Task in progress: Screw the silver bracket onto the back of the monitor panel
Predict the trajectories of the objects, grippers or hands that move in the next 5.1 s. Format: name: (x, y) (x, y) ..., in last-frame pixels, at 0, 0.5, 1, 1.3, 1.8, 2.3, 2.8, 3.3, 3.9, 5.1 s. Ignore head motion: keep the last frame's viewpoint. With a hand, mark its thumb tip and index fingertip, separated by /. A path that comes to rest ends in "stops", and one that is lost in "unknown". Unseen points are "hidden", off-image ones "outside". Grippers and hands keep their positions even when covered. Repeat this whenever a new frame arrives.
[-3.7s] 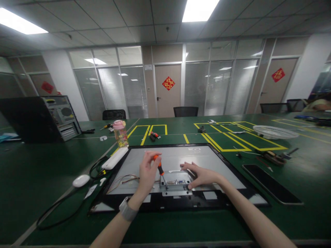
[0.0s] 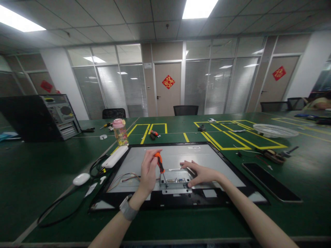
left hand: (156, 157)/(162, 152) (156, 156)/(161, 152) (156, 156)/(161, 153) (156, 156)/(161, 152) (156, 156)/(161, 149) (161, 158)/(161, 151) (163, 159)/(162, 153) (160, 159)/(163, 152) stops

